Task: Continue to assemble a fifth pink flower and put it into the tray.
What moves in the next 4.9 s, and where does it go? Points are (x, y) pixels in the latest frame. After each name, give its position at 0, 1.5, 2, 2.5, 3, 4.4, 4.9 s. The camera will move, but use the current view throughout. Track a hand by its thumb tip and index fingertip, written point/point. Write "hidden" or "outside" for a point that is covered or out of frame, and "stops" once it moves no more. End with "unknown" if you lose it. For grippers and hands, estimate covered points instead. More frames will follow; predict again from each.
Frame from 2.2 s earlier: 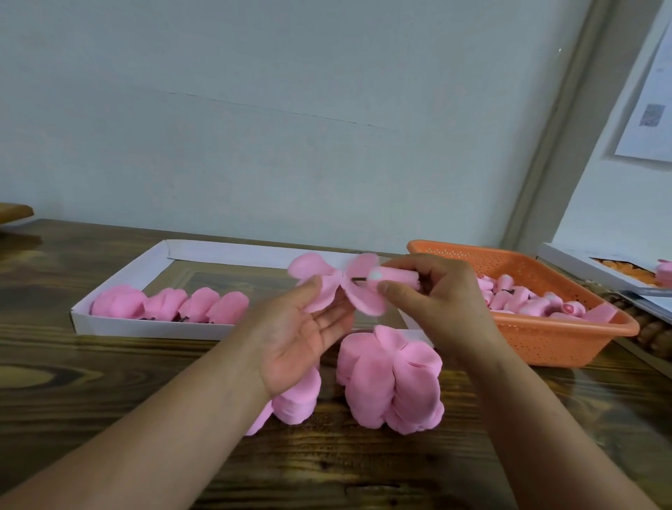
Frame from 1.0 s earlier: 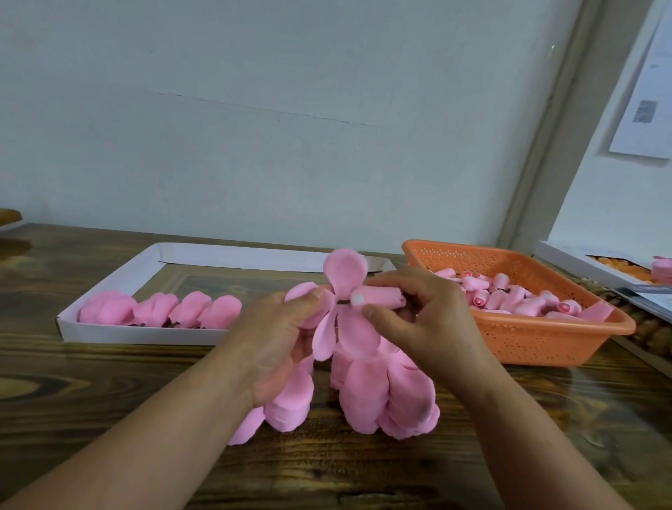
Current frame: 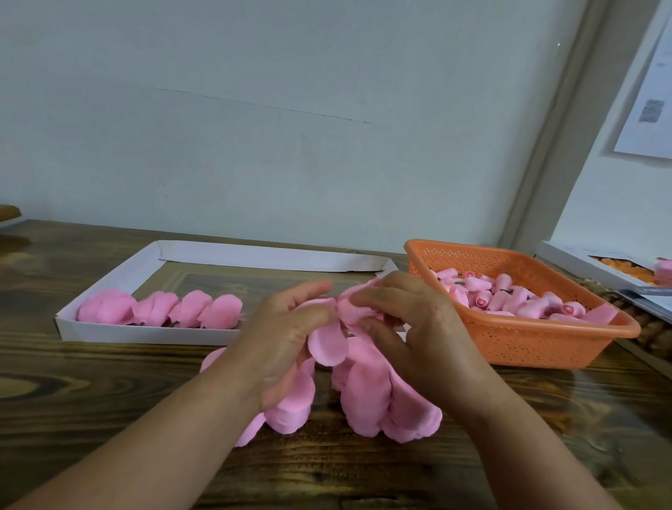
pink flower bud with petal layer: (344, 314) (332, 323) (350, 322) (356, 327) (356, 330) (343, 333) (347, 332)
left hand: (336, 312)/(339, 281) (324, 298)/(339, 312) (365, 327)/(372, 317) (362, 331)/(375, 328) (362, 321)/(372, 322) (335, 312)/(349, 320) (332, 296)/(359, 316)
right hand: (360, 316)/(342, 302) (341, 327)/(333, 319) (353, 313)/(356, 299) (362, 329)/(365, 313) (370, 310)/(373, 315) (345, 327)/(333, 319) (351, 335)/(345, 322)

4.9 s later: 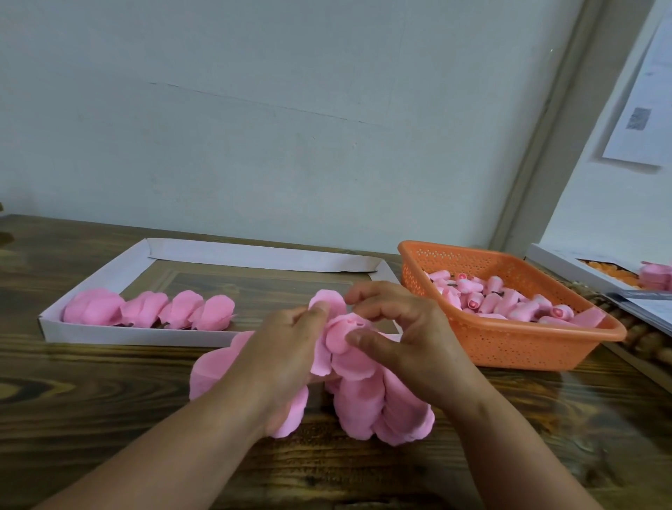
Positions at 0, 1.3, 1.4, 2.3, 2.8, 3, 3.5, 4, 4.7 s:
pink flower bud with petal layer: (341, 335) (356, 353) (355, 353) (357, 340) (351, 344) (360, 335) (358, 342) (347, 355) (360, 352)
left hand: (326, 299)/(353, 319) (367, 348)/(373, 348) (360, 344)/(366, 347) (357, 345)/(363, 354) (359, 337)/(366, 351) (337, 289)/(363, 327) (321, 315)/(343, 334) (335, 314)/(365, 348) (340, 282)/(375, 306)
right hand: (346, 338)/(339, 325) (351, 327)/(359, 331) (355, 320)/(364, 326) (357, 342)/(347, 324) (350, 317)/(354, 326) (376, 307)/(375, 316) (367, 314)/(368, 324) (343, 334)/(339, 342) (354, 323)/(353, 330)

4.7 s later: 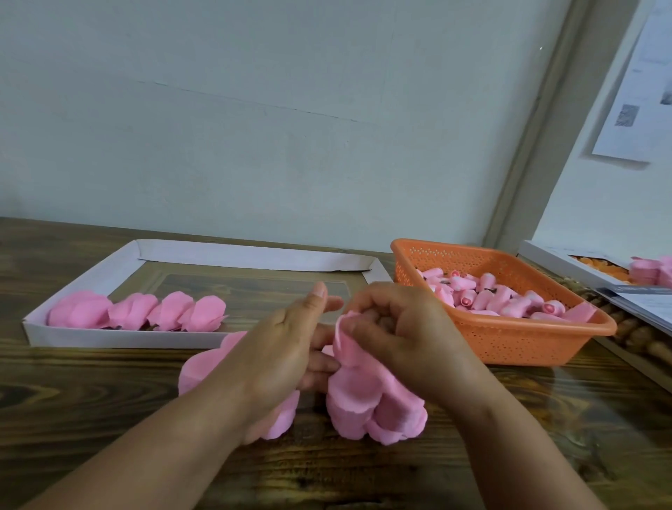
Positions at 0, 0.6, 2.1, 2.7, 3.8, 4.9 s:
pink flower bud with petal layer: (350, 350) (352, 346) (353, 344) (352, 335) (355, 359) (366, 351)
left hand: (328, 280)/(365, 304) (355, 344)/(353, 335) (349, 320)/(331, 323) (361, 346)/(372, 328) (360, 361)/(379, 359) (359, 355)/(371, 345)
right hand: (344, 321)/(343, 329) (344, 316)/(352, 324) (359, 319)/(365, 328) (357, 305)/(365, 325) (355, 329)/(353, 340) (362, 330)/(369, 339)

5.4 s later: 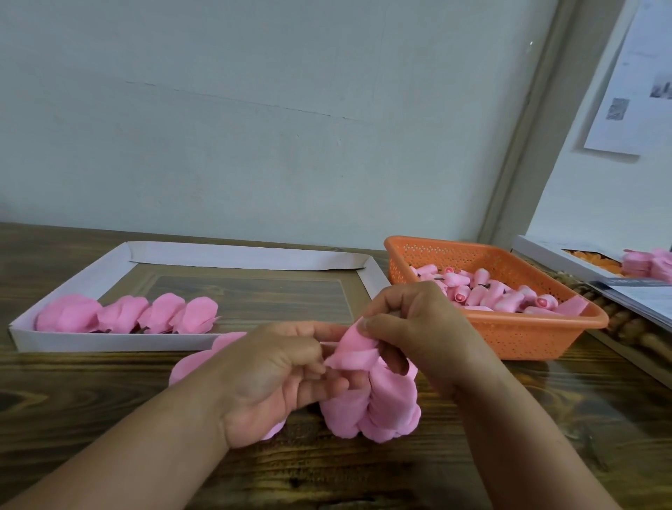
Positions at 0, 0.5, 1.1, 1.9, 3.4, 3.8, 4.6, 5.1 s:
pink flower bud with petal layer: (354, 348) (343, 363) (346, 343) (354, 337) (346, 313) (345, 314) (345, 312) (336, 316)
left hand: (330, 375)/(369, 350) (339, 352)/(347, 334) (333, 319)/(355, 317) (349, 338)/(370, 321) (337, 315)/(364, 297) (339, 315)/(365, 297) (352, 312)/(367, 287) (352, 318)/(360, 289)
right hand: (362, 325)/(365, 336) (337, 338)/(345, 352) (357, 324)/(354, 335) (365, 305)/(364, 332) (358, 297)/(362, 316) (344, 302)/(357, 316) (357, 305)/(353, 275) (343, 299)/(340, 304)

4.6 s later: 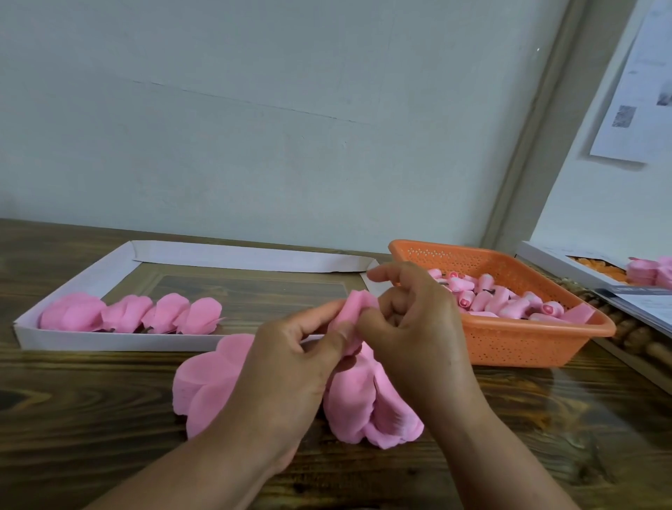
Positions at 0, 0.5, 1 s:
left hand: (361, 317)/(376, 292) (360, 322)/(369, 294) (346, 301)/(364, 282)
right hand: (365, 309)/(362, 279) (351, 303)/(349, 308) (356, 291)/(362, 301)

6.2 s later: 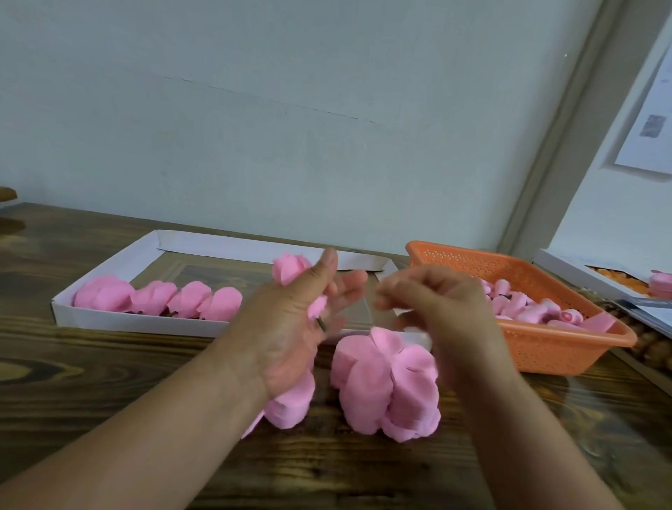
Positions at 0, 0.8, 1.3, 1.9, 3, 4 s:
pink flower bud with petal layer: (297, 280) (305, 273) (281, 251) (254, 239) (264, 246) (241, 228)
flat pink petal layer: hidden (281, 382) (281, 382) (265, 362) (342, 312) (271, 354)
left hand: (417, 246)/(411, 279) (351, 267)/(339, 300) (328, 237)/(316, 265) (290, 217)/(297, 245) (299, 225)/(306, 254) (277, 201)/(287, 232)
right hand: (377, 290)/(380, 293) (384, 329)/(381, 328) (375, 320)/(364, 317) (300, 331)/(301, 335) (360, 290)/(355, 286) (301, 303)/(310, 314)

